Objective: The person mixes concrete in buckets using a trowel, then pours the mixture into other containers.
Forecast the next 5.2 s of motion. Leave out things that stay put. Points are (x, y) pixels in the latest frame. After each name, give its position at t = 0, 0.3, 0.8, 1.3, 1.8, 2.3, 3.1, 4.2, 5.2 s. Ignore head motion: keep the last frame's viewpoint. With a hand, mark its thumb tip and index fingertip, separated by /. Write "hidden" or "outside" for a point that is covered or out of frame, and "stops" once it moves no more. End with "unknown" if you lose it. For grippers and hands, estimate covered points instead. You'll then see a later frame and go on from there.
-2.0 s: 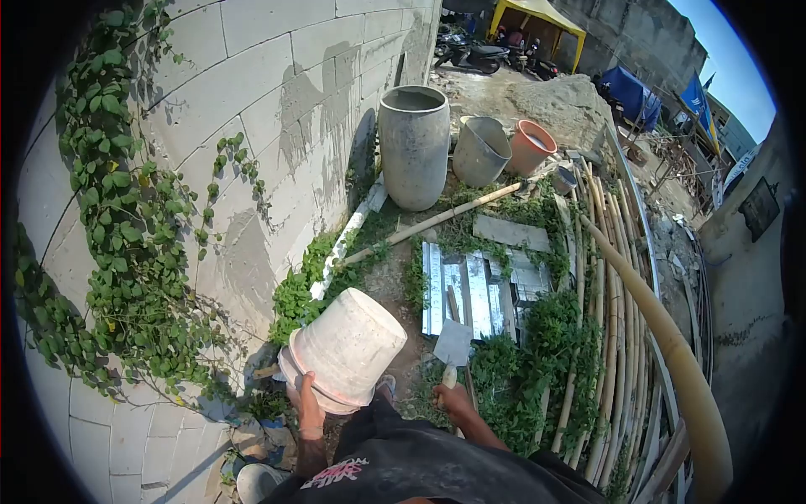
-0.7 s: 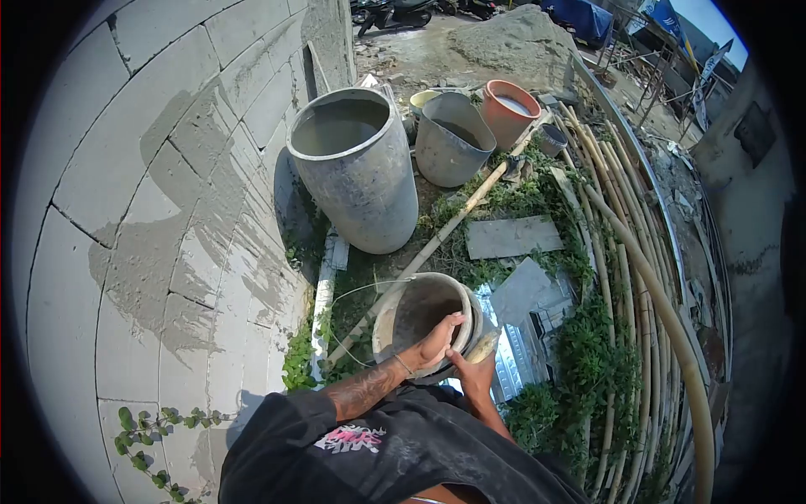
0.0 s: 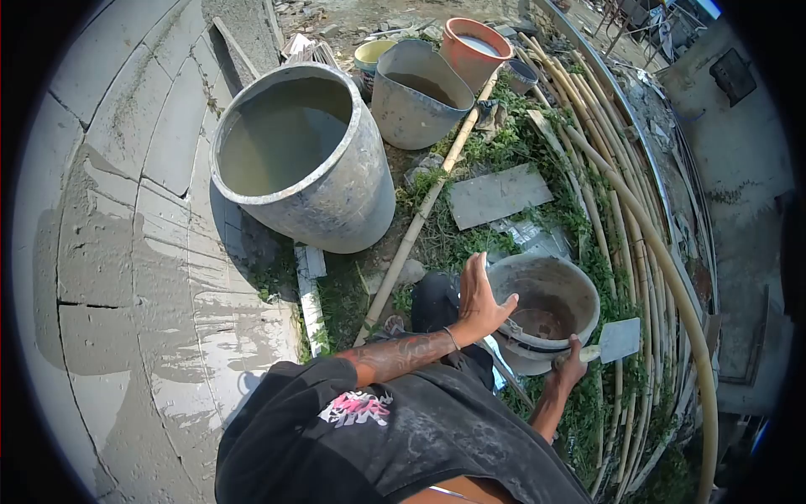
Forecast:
cement-stained white bucket with wire handle: (542, 306) (544, 306) (560, 192) (547, 44) (505, 17) (475, 23) (459, 32) (427, 75) (421, 91)
cement-stained white bucket: (535, 340) (539, 342) (557, 232) (520, 151) (541, 121) (539, 108) (516, 87) hidden hidden
square-bladed trowel: (608, 344) (612, 345) (611, 246) (573, 153) (581, 123) (574, 110) (534, 79) (428, 69) (418, 78)
left hand: (512, 294)/(483, 252) (537, 259)/(537, 260) (576, 140)/(576, 151) (559, 33)/(560, 40) (494, 8)/(497, 14) (461, 9)/(462, 16) (449, 26)/(450, 33) (413, 60)/(413, 68) (397, 89)/(402, 94)
right hand: (572, 340)/(573, 338) (572, 335)/(575, 336) (603, 240)/(593, 244) (550, 149)/(550, 156) (560, 123)/(562, 129) (558, 107)/(558, 115) (529, 89)/(529, 92) (436, 81)/(440, 83) (417, 89)/(424, 90)

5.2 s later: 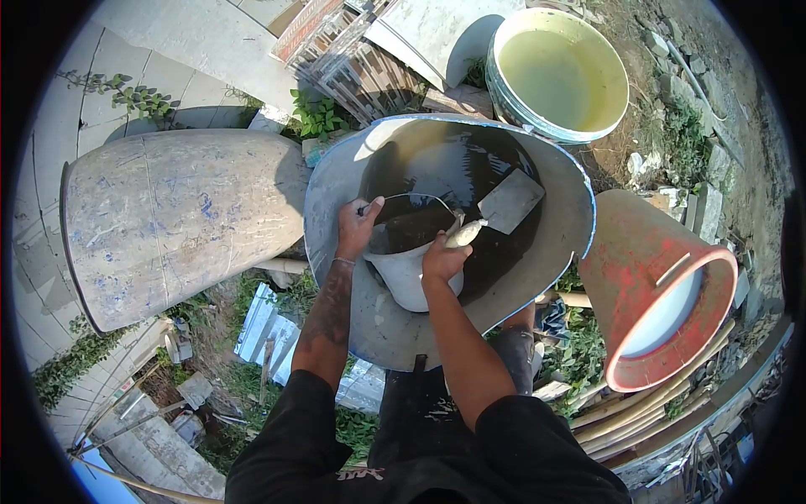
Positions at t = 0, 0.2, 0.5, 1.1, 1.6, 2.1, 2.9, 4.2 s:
cement-stained white bucket with wire handle: (414, 252) (413, 247) (415, 239) (429, 242) (421, 207) (424, 197) (427, 212) (418, 292)
square-bladed trowel: (499, 210) (491, 214) (478, 248) (520, 287) (498, 206) (497, 214) (501, 233) (518, 247)
left hand: (381, 200)/(366, 220) (383, 208)/(371, 227) (396, 184)/(383, 203) (408, 280)/(395, 299) (397, 231)/(379, 256) (382, 196)/(367, 220) (408, 240)/(394, 259) (369, 379)/(358, 394)
right hand: (441, 231)/(457, 241) (442, 253)/(453, 259) (446, 327)/(462, 321) (480, 363)/(498, 354) (456, 261)/(476, 255) (446, 251)/(458, 250) (454, 271)/(472, 274) (490, 348)/(510, 323)

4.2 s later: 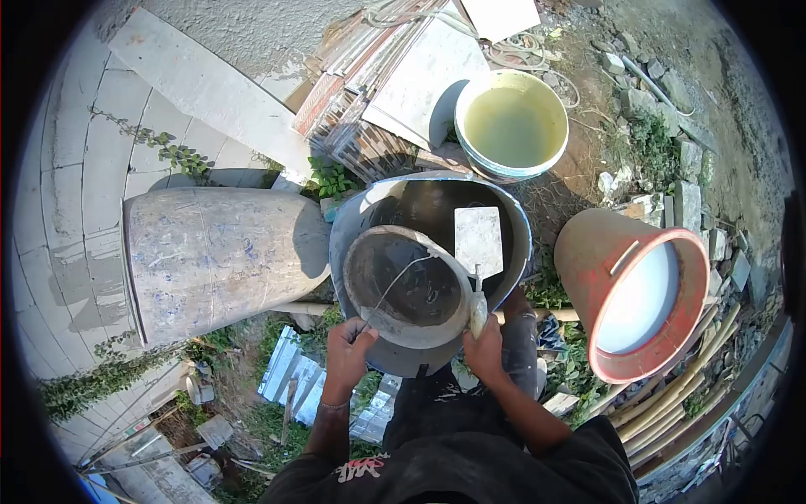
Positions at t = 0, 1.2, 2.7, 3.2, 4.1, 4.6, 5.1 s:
cement-stained white bucket with wire handle: (405, 287) (762, 141) hidden hidden outside hidden hidden
square-bladed trowel: (479, 258) (693, 308) hidden hidden (726, 121) hidden hidden
right hand: (467, 334)/(482, 316) (660, 361)/(661, 358) unknown

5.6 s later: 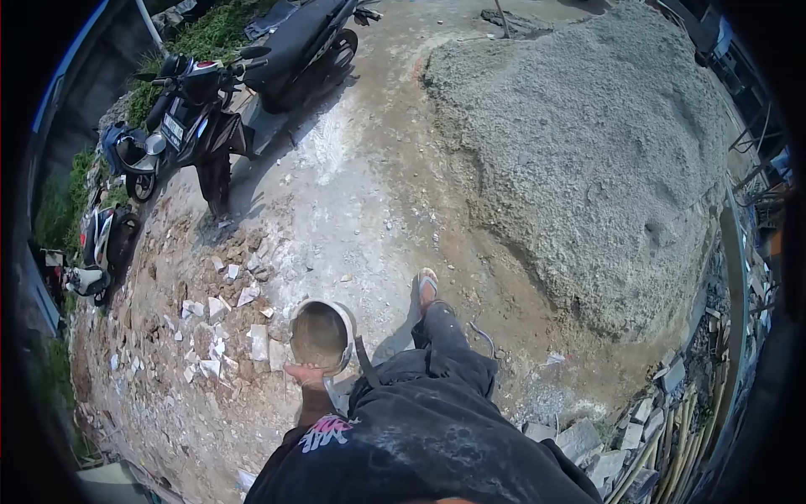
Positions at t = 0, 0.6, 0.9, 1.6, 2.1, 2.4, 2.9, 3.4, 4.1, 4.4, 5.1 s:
cement-stained white bucket with wire handle: (322, 338) (342, 194) (347, 128) (368, 33) outside outside outside outside outside outside outside
square-bladed trowel: (524, 180) (503, 44) (492, 60) (470, 9) outside outside outside outside outside outside outside
left hand: (284, 360)/(300, 360) (297, 193)/(307, 203) (317, 125)/(323, 136) (347, 30)/(352, 36) outside outside outside outside outside outside outside
right hand: (518, 421)/(517, 428) (501, 71)/(508, 71) (485, 76)/(489, 81) (466, 11)/(471, 15) outside outside outside outside outside outside outside

